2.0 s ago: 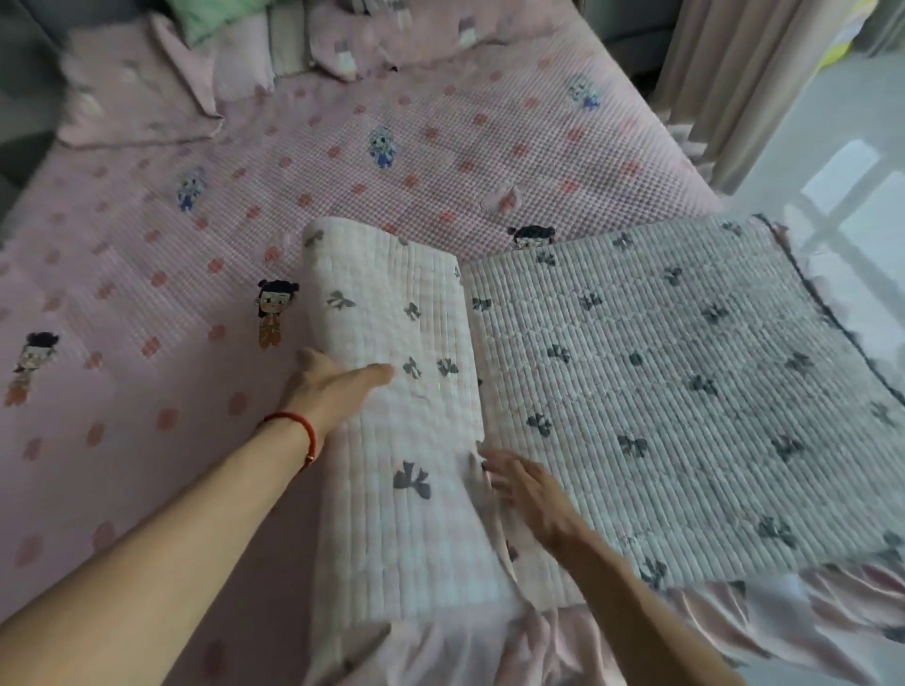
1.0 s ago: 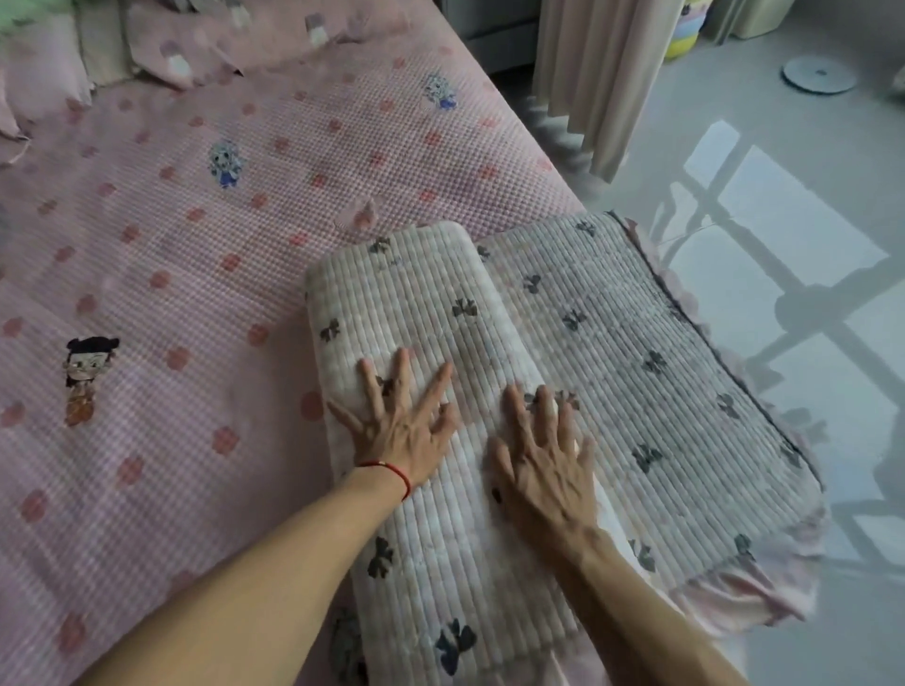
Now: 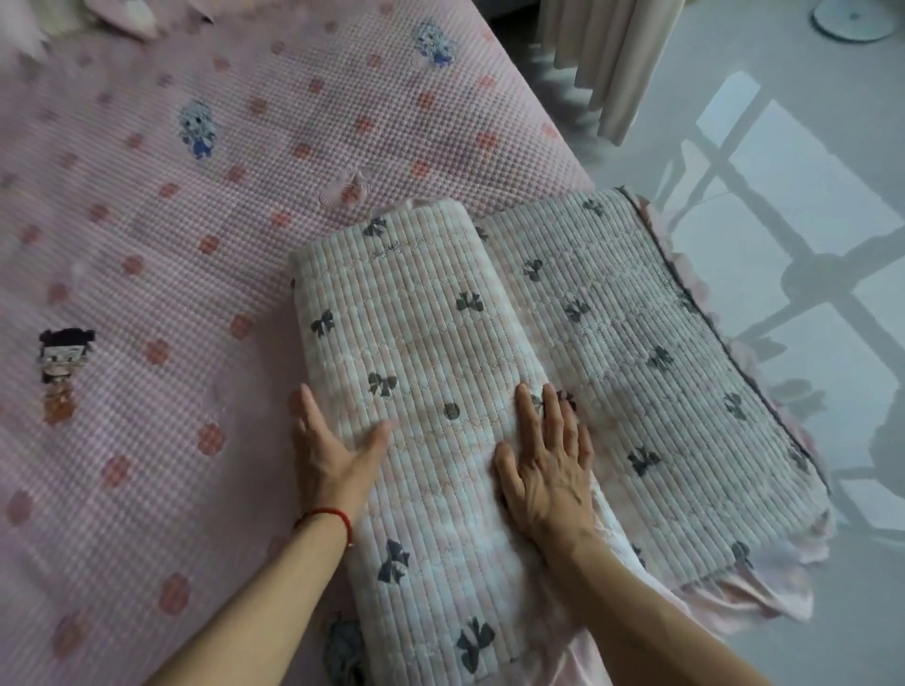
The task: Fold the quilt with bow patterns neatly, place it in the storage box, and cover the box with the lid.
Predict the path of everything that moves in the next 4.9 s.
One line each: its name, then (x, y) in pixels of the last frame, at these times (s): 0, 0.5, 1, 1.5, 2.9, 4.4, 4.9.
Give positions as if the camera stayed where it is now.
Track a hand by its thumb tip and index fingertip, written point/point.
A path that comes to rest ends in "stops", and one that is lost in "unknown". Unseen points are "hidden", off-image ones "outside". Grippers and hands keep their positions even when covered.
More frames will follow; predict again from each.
pink checked quilt with bow pattern: (530, 424) (600, 424) (720, 363) (734, 345) (308, 477) (217, 490) (22, 455)
left hand: (392, 422)/(318, 394) (526, 339)/(458, 322) (652, 332)/(565, 349) (699, 262)/(617, 291) (233, 419)/(206, 378) (285, 435)/(269, 384) outside
right hand: (507, 440)/(532, 387) (600, 417)/(577, 391) (804, 328)/(792, 353) (800, 311)/(824, 330) (344, 491)/(373, 413) (172, 562)/(305, 456) outside/(43, 472)

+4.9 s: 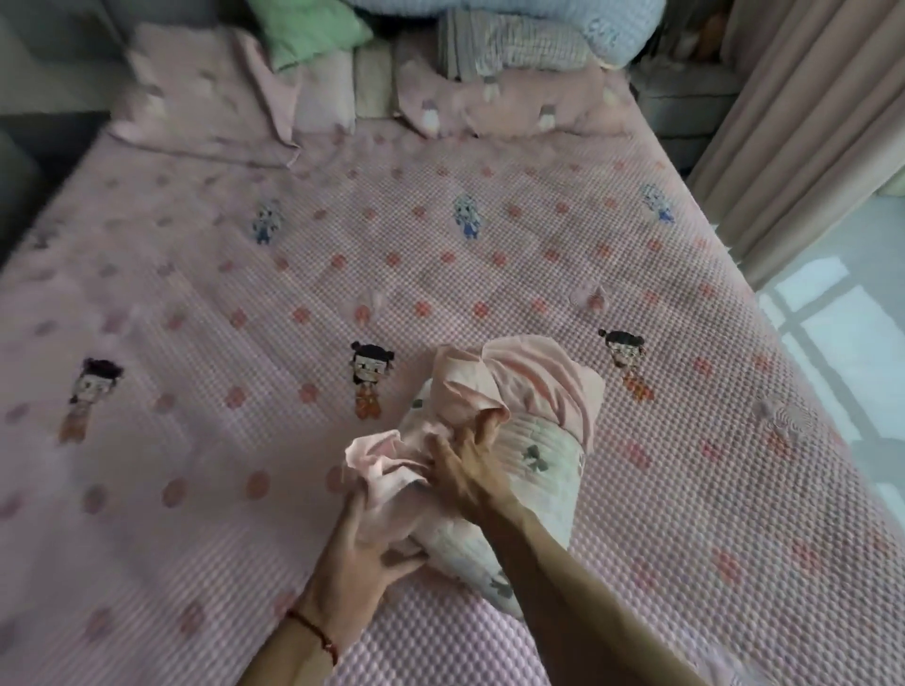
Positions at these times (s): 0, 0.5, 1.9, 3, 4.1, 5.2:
pink checked quilt with bow pattern: (488, 460) (472, 467) (479, 470) outside hidden outside
left hand: (385, 480)/(404, 466) (382, 510)/(359, 500) (433, 395)/(407, 415) outside unknown
right hand: (422, 458)/(440, 468) (468, 427)/(488, 370) (515, 447)/(554, 445) unknown

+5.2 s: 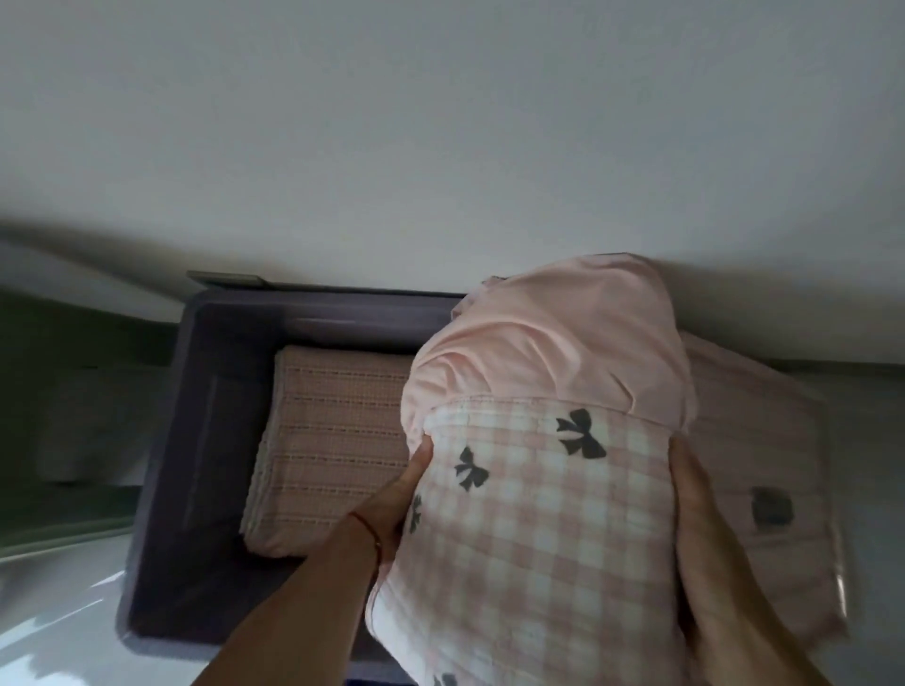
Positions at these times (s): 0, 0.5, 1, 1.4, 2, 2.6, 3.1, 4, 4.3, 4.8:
pink checked quilt with bow pattern: (544, 488) (534, 472) (524, 457) (522, 454) (515, 457) (535, 450) (535, 450) hidden hidden hidden
pink plastic box lid: (761, 495) (761, 495) (761, 495) (761, 495) (761, 495) (715, 502) (695, 509) (475, 480) (427, 466) (405, 466)

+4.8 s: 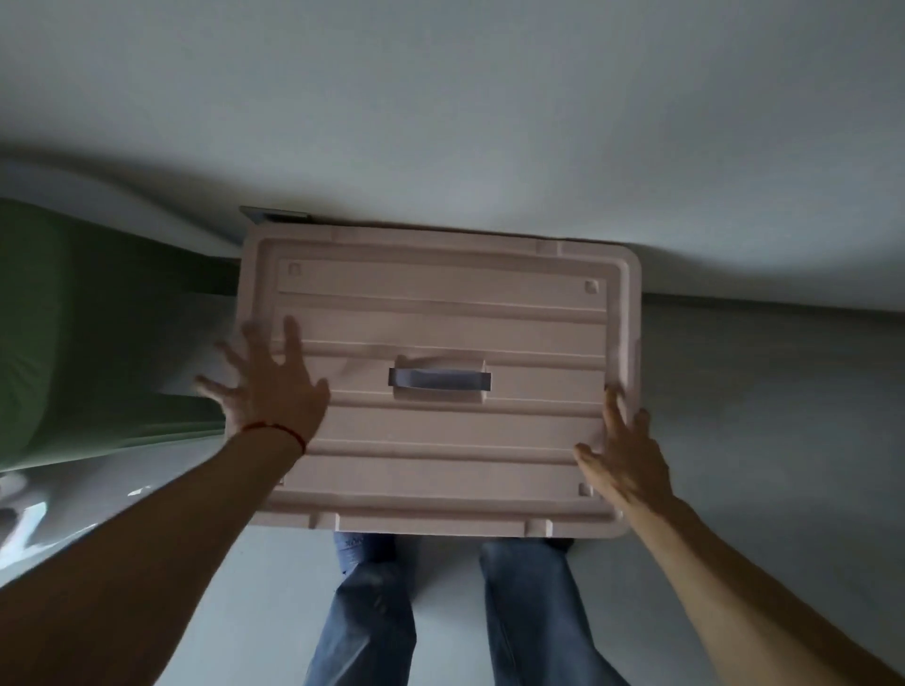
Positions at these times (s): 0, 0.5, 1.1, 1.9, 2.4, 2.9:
left hand: (326, 383)/(287, 321) (499, 437)/(529, 345) (522, 453)/(536, 350) (445, 421)/(460, 363) (262, 373)/(209, 359) (266, 375)/(244, 372)
right hand: (575, 441)/(613, 382) (618, 450)/(616, 378) (611, 394)/(633, 397) (487, 425)/(476, 364) (359, 422)/(320, 382) (364, 423)/(320, 381)

